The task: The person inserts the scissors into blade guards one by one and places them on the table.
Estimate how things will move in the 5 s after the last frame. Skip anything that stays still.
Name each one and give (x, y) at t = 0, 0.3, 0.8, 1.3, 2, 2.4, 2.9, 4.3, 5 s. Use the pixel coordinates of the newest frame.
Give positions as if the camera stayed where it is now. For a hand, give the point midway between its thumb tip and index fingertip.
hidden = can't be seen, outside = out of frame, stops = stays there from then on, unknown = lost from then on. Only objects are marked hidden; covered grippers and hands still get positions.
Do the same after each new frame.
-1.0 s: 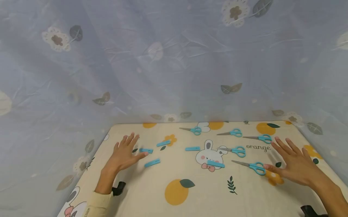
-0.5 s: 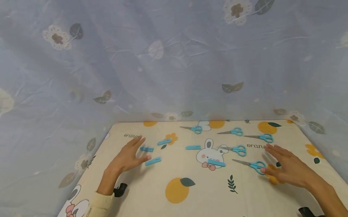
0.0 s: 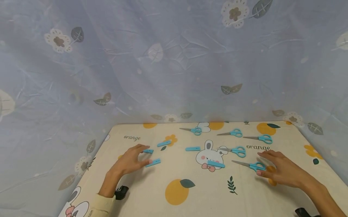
blue-handled scissors: (252, 166) (252, 166) (251, 167) (251, 167) (252, 167) (252, 168) (252, 166) (240, 156) (228, 155)
blue plastic blade guard: (153, 163) (153, 163) (154, 163) (153, 163) (154, 165) (155, 164) (158, 160) (179, 152) (188, 152)
left hand: (151, 153) (153, 157) (154, 162) (155, 164) (153, 166) (153, 165) (157, 160) (178, 152) (185, 151)
right hand: (256, 163) (255, 165) (253, 169) (252, 169) (252, 170) (253, 169) (253, 165) (241, 153) (229, 151)

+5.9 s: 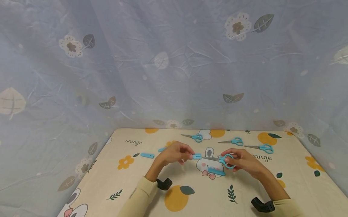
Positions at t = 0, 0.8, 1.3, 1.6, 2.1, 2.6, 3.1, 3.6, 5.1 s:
blue-handled scissors: (220, 160) (219, 160) (217, 162) (217, 162) (215, 162) (215, 162) (214, 162) (213, 164) (213, 165)
blue plastic blade guard: (195, 157) (197, 158) (199, 160) (200, 160) (201, 160) (202, 160) (203, 161) (204, 163) (207, 164)
left hand: (193, 156) (194, 157) (196, 159) (197, 159) (198, 159) (199, 158) (200, 159) (201, 162) (205, 163)
right hand: (222, 157) (221, 157) (219, 158) (218, 158) (216, 159) (216, 158) (215, 158) (214, 160) (213, 160)

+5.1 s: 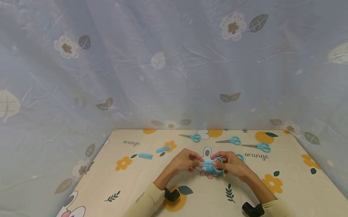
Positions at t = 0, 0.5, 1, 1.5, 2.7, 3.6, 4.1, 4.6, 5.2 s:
blue-handled scissors: (211, 165) (211, 164) (210, 164) (203, 165) (177, 170) (175, 170) stops
blue plastic blade guard: (204, 164) (203, 163) (203, 163) (195, 163) (170, 167) (167, 170) stops
left hand: (202, 163) (200, 161) (198, 161) (190, 161) (167, 165) (164, 169) (161, 164) (162, 151) (173, 148)
right hand: (211, 160) (211, 159) (211, 159) (215, 161) (235, 163) (237, 164) (241, 159) (244, 152) (240, 152)

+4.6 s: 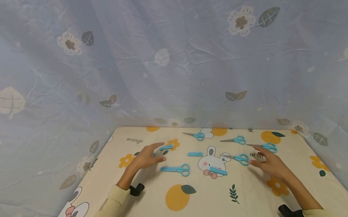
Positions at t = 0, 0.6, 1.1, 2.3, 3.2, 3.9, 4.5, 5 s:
left hand: (165, 150) (176, 146) (186, 146) (195, 154) (195, 155) (189, 153) stops
right hand: (250, 153) (245, 153) (243, 152) (239, 159) (241, 158) (240, 153) (237, 151) (234, 152)

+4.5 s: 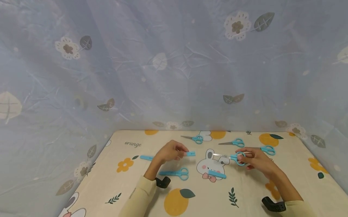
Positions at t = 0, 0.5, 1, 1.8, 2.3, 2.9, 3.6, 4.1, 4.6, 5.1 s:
blue-handled scissors: (232, 157) (229, 158) (224, 157) (223, 156) (220, 155) (218, 156) stops
blue plastic blade guard: (190, 154) (191, 155) (196, 154) (200, 153) (201, 154) (201, 155) (203, 154) (205, 154) stops
left hand: (186, 153) (188, 153) (193, 152) (196, 152) (197, 153) (198, 153) (200, 152) (201, 152) (201, 153) (203, 154)
right hand: (236, 153) (232, 154) (228, 153) (227, 152) (223, 151) (221, 152) stops

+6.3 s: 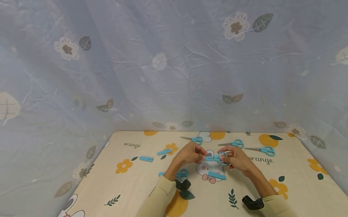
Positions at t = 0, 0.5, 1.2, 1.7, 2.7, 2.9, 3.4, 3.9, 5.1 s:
blue-handled scissors: (216, 159) (215, 159) (214, 161) (214, 162) (210, 164) stops
blue plastic blade guard: (208, 159) (208, 159) (208, 161) (207, 161) (204, 163) (204, 163) (200, 162) stops
left hand: (205, 157) (206, 157) (206, 160) (203, 160) (200, 160) (200, 159) (199, 157) (192, 155) (173, 148)
right hand: (218, 154) (217, 154) (216, 157) (216, 157) (218, 159) (218, 158) (222, 157) (228, 159) (239, 159)

